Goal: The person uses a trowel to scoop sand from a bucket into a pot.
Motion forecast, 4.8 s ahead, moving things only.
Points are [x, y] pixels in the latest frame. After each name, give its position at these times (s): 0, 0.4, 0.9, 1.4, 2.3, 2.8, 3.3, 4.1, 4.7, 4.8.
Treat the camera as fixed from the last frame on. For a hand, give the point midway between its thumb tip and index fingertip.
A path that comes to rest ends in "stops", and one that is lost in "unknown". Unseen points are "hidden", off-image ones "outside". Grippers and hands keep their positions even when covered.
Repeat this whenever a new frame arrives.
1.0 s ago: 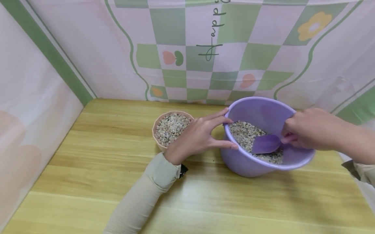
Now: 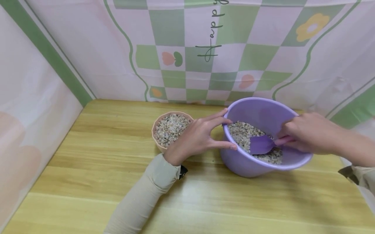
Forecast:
purple trowel with pink handle: [270, 144] [268, 143] [265, 141] [265, 141] [257, 137] [257, 137] [256, 136] [258, 134] stops
right hand: [287, 145] [285, 145] [284, 143] [283, 144] [276, 137] [275, 135] [276, 135] [280, 135] stops

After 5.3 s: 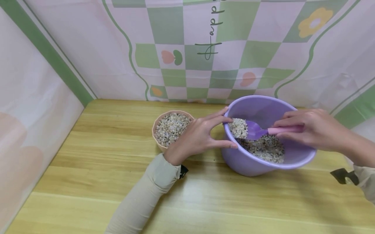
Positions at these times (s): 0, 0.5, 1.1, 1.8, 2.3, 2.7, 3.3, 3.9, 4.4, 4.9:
purple trowel with pink handle: [262, 131] [264, 130] [269, 127] [272, 123] [275, 120] [272, 117] [260, 114] [247, 116] [235, 119] [226, 120]
left hand: [242, 134] [242, 134] [242, 134] [242, 134] [242, 134] [242, 133] [237, 132] [209, 133] [182, 129] [177, 133]
right hand: [284, 134] [288, 132] [293, 131] [295, 126] [299, 124] [297, 120] [286, 117] [272, 118] [258, 120] [248, 120]

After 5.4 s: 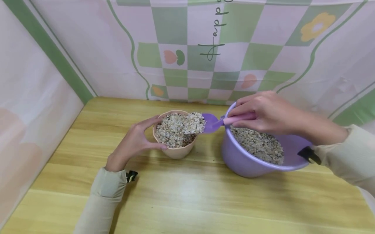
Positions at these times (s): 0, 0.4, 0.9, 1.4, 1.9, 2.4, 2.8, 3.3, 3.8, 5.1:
purple trowel with pink handle: [217, 124] [212, 124] [205, 124] [201, 122] [200, 121] [206, 119] [210, 115] [202, 119] [193, 124] [199, 127]
right hand: [237, 124] [230, 125] [222, 124] [217, 123] [220, 123] [227, 120] [229, 116] [222, 120] [213, 126] [222, 128]

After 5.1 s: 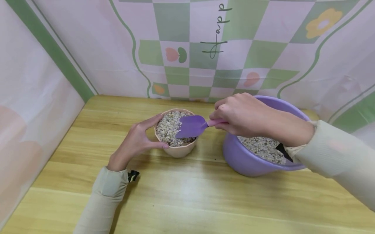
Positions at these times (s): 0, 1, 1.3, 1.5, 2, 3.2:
purple trowel with pink handle: [202, 125] [209, 117] [213, 115] [216, 113] [218, 113] [273, 119]
left hand: [173, 130] [173, 131] [174, 131] [174, 131] [174, 132] [161, 110]
right hand: [225, 127] [231, 117] [236, 116] [239, 117] [241, 116] [296, 124]

